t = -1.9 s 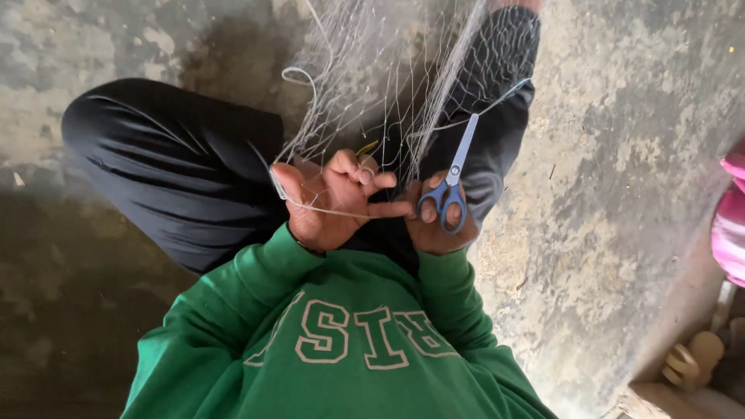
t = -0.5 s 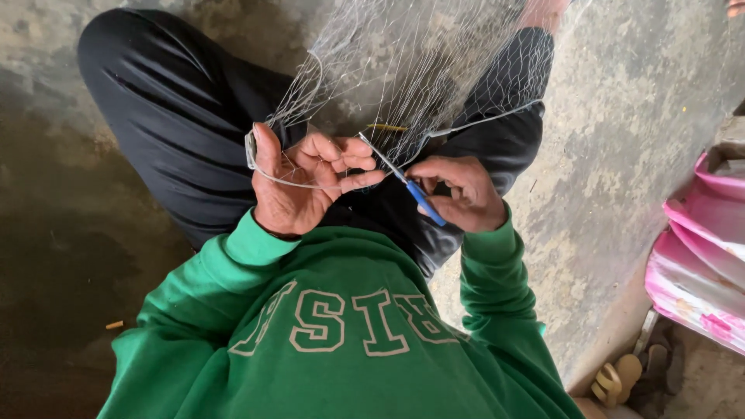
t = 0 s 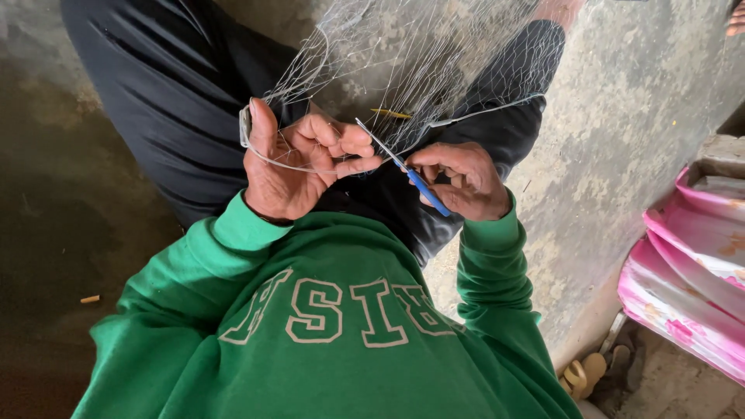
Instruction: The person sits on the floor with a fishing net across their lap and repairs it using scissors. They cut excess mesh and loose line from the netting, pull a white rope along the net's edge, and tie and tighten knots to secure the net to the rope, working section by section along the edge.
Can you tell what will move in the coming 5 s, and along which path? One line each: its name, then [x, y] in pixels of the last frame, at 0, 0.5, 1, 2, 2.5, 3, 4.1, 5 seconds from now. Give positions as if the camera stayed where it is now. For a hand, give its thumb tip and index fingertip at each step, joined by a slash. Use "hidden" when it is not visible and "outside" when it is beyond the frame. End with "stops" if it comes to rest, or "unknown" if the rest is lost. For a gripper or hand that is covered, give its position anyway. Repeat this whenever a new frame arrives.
blue-handled scissors: [409, 171] [403, 171] [399, 170] [450, 152] [434, 164] [479, 134] [504, 143] [439, 174]
white fishing net with edge rope: [398, 70] [384, 74] [379, 78] [410, 58] [431, 47] [443, 59] [465, 51] [441, 52]
left hand: [251, 107]/[331, 141] [241, 109]/[318, 144] [246, 107]/[315, 148] [253, 95]/[341, 126] [273, 83]/[362, 112] [304, 75]/[378, 113] [314, 104]/[411, 93] [292, 77]/[393, 103]
right hand: [423, 198]/[412, 168] [421, 196]/[406, 174] [418, 190]/[399, 165] [467, 174]/[438, 157] [453, 184]/[423, 171] [487, 165]/[471, 141] [516, 176]/[480, 147] [469, 195]/[433, 183]

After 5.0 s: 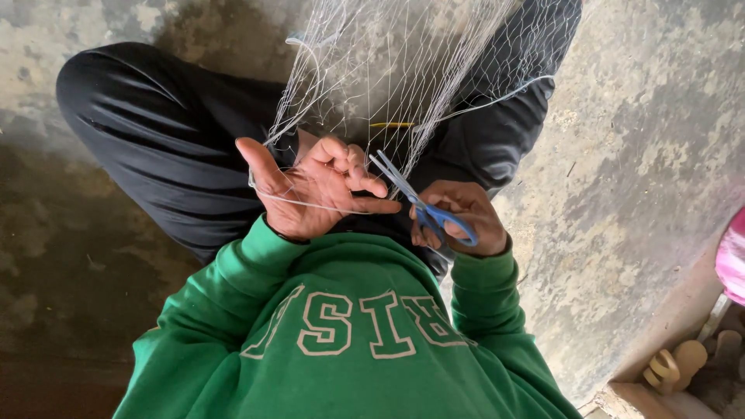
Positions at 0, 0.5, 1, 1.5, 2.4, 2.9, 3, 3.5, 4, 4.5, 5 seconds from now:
blue-handled scissors: [420, 205] [414, 193] [414, 193] [414, 193] [423, 198] [390, 175] [388, 170] [393, 165] [393, 159] stops
white fishing net with edge rope: [390, 86] [388, 88] [390, 87] [390, 88] [385, 84] [375, 78] [374, 76] [374, 73] stops
left hand: [242, 145]/[343, 153] [243, 145]/[338, 138] [249, 139]/[343, 139] [256, 138]/[345, 144] [234, 162]/[334, 132] [232, 162]/[333, 141] [231, 160]/[333, 142] [234, 159]/[335, 141] [235, 156]/[334, 140] [240, 156]/[335, 143] [242, 153]/[338, 144]
right hand: [451, 229]/[419, 212] [439, 210]/[415, 189] [441, 212]/[403, 198] [442, 209]/[403, 200] [450, 220]/[416, 197] [404, 204]/[398, 165] [403, 199]/[397, 163] [412, 189]/[402, 158] [412, 184]/[402, 153] [407, 189]/[399, 154] [412, 184]/[407, 150]

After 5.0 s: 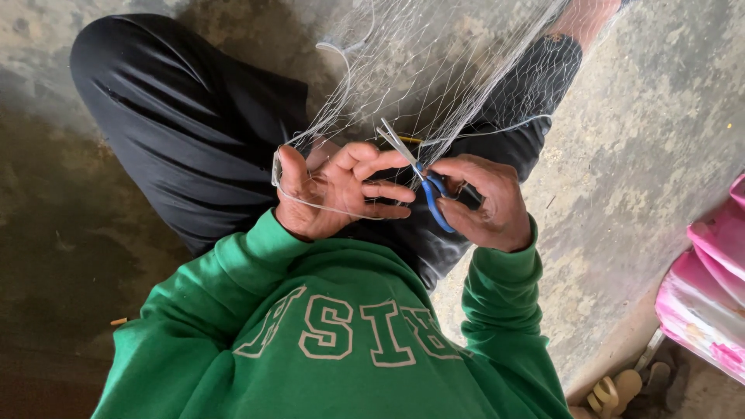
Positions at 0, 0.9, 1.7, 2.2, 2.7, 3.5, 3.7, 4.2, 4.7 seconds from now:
blue-handled scissors: [420, 173] [421, 172] [421, 172] [419, 177] [462, 193] [411, 194] [418, 196] [569, 243] [613, 329]
white fishing net with edge rope: [414, 88] [417, 91] [416, 93] [415, 89] [417, 90] [412, 91] [413, 90] [475, 122] [529, 134]
left hand: [273, 150]/[372, 154] [274, 150]/[373, 155] [274, 150]/[372, 154] [269, 139]/[372, 148] [281, 177]/[369, 143] [285, 170]/[378, 146] [278, 159]/[371, 145] [370, 197]/[450, 188] [483, 158]/[472, 125]
right hand: [433, 201]/[431, 168] [433, 199]/[429, 166] [432, 202]/[428, 169] [432, 205]/[428, 175] [486, 221]/[456, 197] [434, 215]/[416, 200] [439, 222]/[424, 203] [564, 276]/[545, 244] [599, 351]/[602, 321]

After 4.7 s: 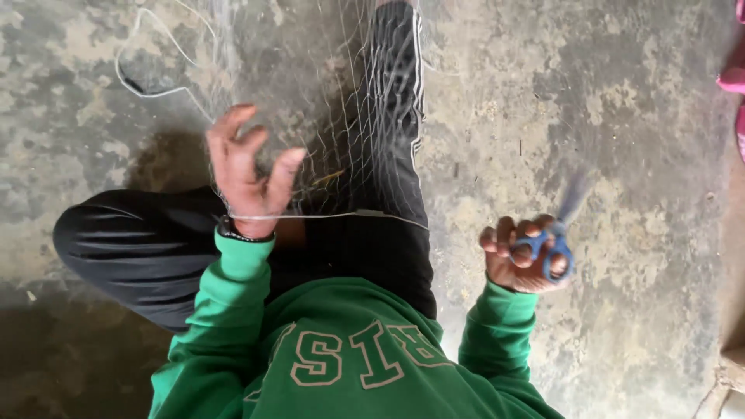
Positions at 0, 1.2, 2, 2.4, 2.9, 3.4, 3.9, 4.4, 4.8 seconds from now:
blue-handled scissors: [556, 230] [409, 189] [344, 210] [344, 208] [337, 216] [358, 217] [362, 188] [340, 191] [330, 186]
white fishing net with edge rope: [326, 116] [284, 111] [286, 118] [280, 118] [274, 110] [279, 105] [267, 104] [253, 109] [248, 111]
left hand: [304, 153]/[272, 137] [181, 173]/[245, 162] [184, 179]/[246, 169] [179, 182]/[241, 169] [159, 185]/[234, 164] [130, 173]/[196, 139] [115, 173]/[176, 137] [110, 176]/[165, 141] [111, 177]/[163, 143]
right hand: [560, 259]/[539, 228] [420, 224]/[397, 190] [361, 235]/[342, 219] [355, 237]/[343, 211] [342, 245]/[341, 208] [361, 240]/[360, 207] [364, 216]/[360, 184] [344, 214]/[339, 199] [333, 208]/[330, 193]

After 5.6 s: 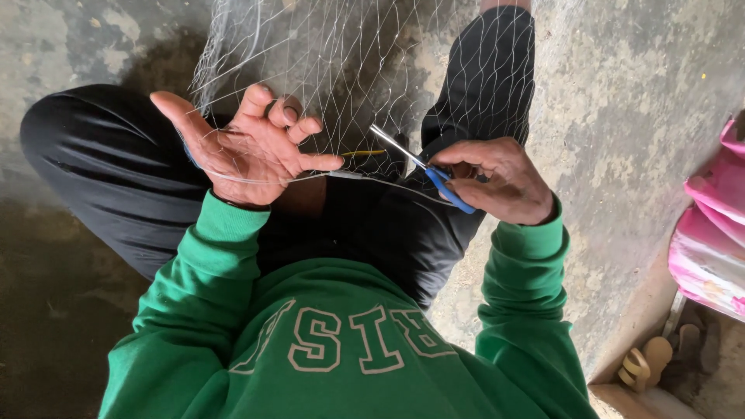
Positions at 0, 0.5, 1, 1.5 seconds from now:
blue-handled scissors: [427, 170] [431, 166] [439, 169] [446, 169]
right hand: [452, 186]/[437, 155] [453, 178]/[433, 158] [468, 183]/[443, 158] [475, 183]/[458, 164]

